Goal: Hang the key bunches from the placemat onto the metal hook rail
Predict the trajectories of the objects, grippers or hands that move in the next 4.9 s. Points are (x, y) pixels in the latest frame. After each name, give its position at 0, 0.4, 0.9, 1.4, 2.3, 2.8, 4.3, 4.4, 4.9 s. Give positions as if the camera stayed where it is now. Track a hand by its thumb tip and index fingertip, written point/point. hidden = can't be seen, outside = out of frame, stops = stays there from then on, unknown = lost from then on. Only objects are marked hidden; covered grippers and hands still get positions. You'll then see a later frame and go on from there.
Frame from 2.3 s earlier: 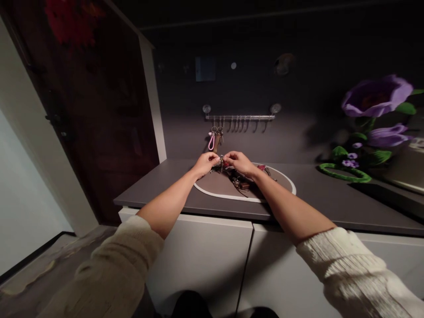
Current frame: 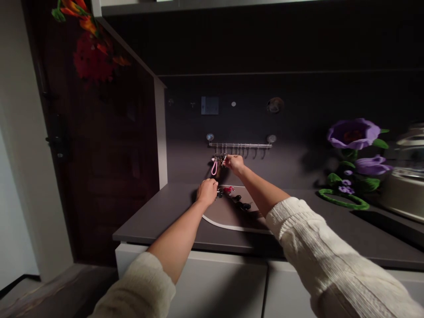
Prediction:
black-headed key bunch: (219, 193) (219, 193) (219, 193) (219, 193) (219, 193) (220, 194) (226, 189) (227, 188) (231, 183)
left hand: (216, 182)/(217, 186) (215, 182)/(217, 186) (214, 182)/(216, 184) (221, 191)/(220, 191) (221, 195)/(221, 196) (220, 193)/(221, 195) (227, 181)/(223, 185) (227, 182)/(224, 185) (223, 187)/(224, 188)
right hand: (226, 156)/(226, 157) (225, 159)/(226, 159) (224, 170)/(225, 168) (228, 189)/(227, 191) (228, 192)/(226, 193) (228, 192)/(226, 192) (226, 184)/(228, 186) (227, 183)/(229, 185) (231, 177)/(233, 178)

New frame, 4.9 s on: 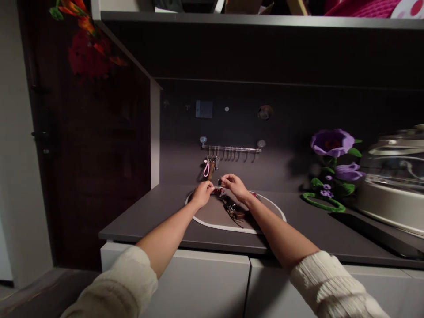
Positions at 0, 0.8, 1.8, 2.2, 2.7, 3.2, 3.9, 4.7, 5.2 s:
black-headed key bunch: (221, 184) (225, 160) stops
left hand: (213, 188)/(214, 189) (212, 189)/(213, 191) (209, 187)/(210, 189) (205, 185)/(208, 187) (203, 188)/(205, 186) (206, 193)/(206, 193) (205, 186)/(206, 189) (208, 181)/(210, 183) (207, 179)/(210, 182)
right hand: (221, 178)/(223, 179) (227, 155)/(228, 155) (225, 160)/(225, 159) (226, 165)/(226, 163) (224, 177)/(224, 176) (220, 190)/(220, 191) (219, 194)/(219, 194) (216, 190)/(216, 188) (217, 186)/(217, 187)

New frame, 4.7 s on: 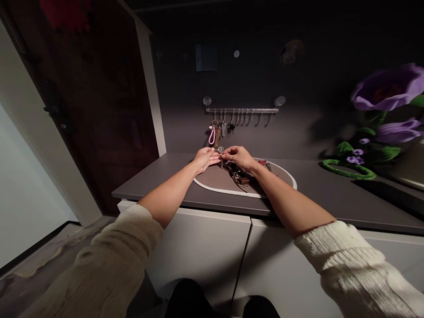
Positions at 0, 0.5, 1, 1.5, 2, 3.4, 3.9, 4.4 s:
metal key bunch on ring: (221, 155) (221, 154) (225, 155) (226, 154) (230, 155) hidden (237, 128) (237, 129)
left hand: (214, 148)/(217, 151) (213, 147)/(216, 149) (216, 148)/(218, 153) (218, 152)/(219, 158) (223, 158)/(224, 162) (216, 153)/(217, 156) (213, 152)/(215, 155) (208, 153)/(211, 154)
right hand: (222, 157)/(223, 155) (223, 153)/(224, 154) (228, 147)/(228, 149) (231, 146)/(231, 148) (232, 145)/(232, 146) unknown

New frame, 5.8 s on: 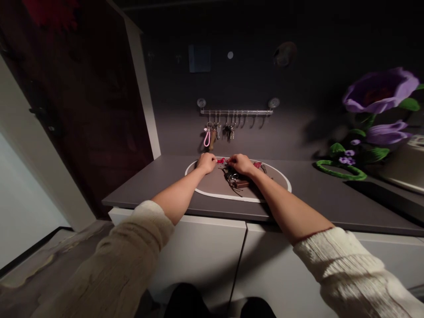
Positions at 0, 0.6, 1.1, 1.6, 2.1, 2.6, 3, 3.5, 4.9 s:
keys with red fob: (221, 162) (220, 159) (222, 154) (224, 152) (224, 153) (224, 151) (235, 140) (239, 129) (236, 134)
left hand: (217, 160)/(218, 161) (219, 153)/(221, 155) (222, 148)/(221, 148) (224, 146)/(224, 146) (224, 145)/(224, 145) (224, 145)/(224, 145) (218, 149)/(220, 152) (220, 160)/(221, 163) (223, 161)/(225, 163)
right hand: (230, 164)/(227, 165) (228, 161)/(226, 162) (223, 155)/(224, 153) (223, 153)/(223, 151) (222, 152)/(222, 152) (224, 150)/(222, 152) (234, 136)/(233, 139) (237, 121)/(238, 123) (235, 129)/(235, 132)

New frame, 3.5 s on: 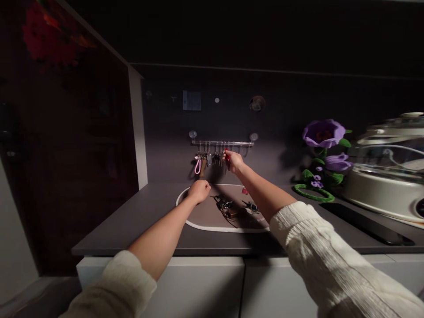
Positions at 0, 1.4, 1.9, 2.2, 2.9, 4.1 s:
small dark key bunch: (221, 200) (221, 200) (221, 200) (221, 200) (221, 200) (219, 189)
left hand: (210, 188)/(211, 190) (213, 188)/(215, 190) (213, 187)/(216, 188) (215, 186)/(217, 187) (220, 195)/(221, 195) (216, 182)/(214, 181)
right hand: (224, 150)/(225, 152) (222, 157)/(223, 160) (227, 163)/(228, 160) (229, 171)/(229, 169) (228, 188)/(224, 186) (222, 187)/(220, 184)

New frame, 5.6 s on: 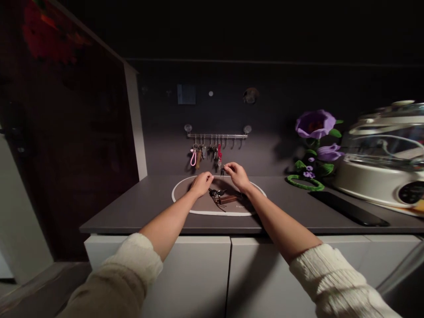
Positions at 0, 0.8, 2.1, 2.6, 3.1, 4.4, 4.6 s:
small dark key bunch: (223, 171) (225, 150) stops
black key bunch with cord: (216, 195) (216, 195) (216, 195) (216, 195) (216, 195) (210, 181) (211, 180)
left hand: (214, 176)/(214, 180) (214, 177)/(214, 182) (213, 177)/(213, 181) (211, 180)/(212, 181) (219, 188)/(219, 189) (207, 170)/(208, 171) (208, 171)/(208, 171)
right hand: (225, 166)/(224, 168) (227, 145)/(227, 144) (225, 150)/(224, 149) (224, 161)/(223, 162) (228, 176)/(226, 178) (221, 176)/(218, 175) (216, 179)/(215, 178)

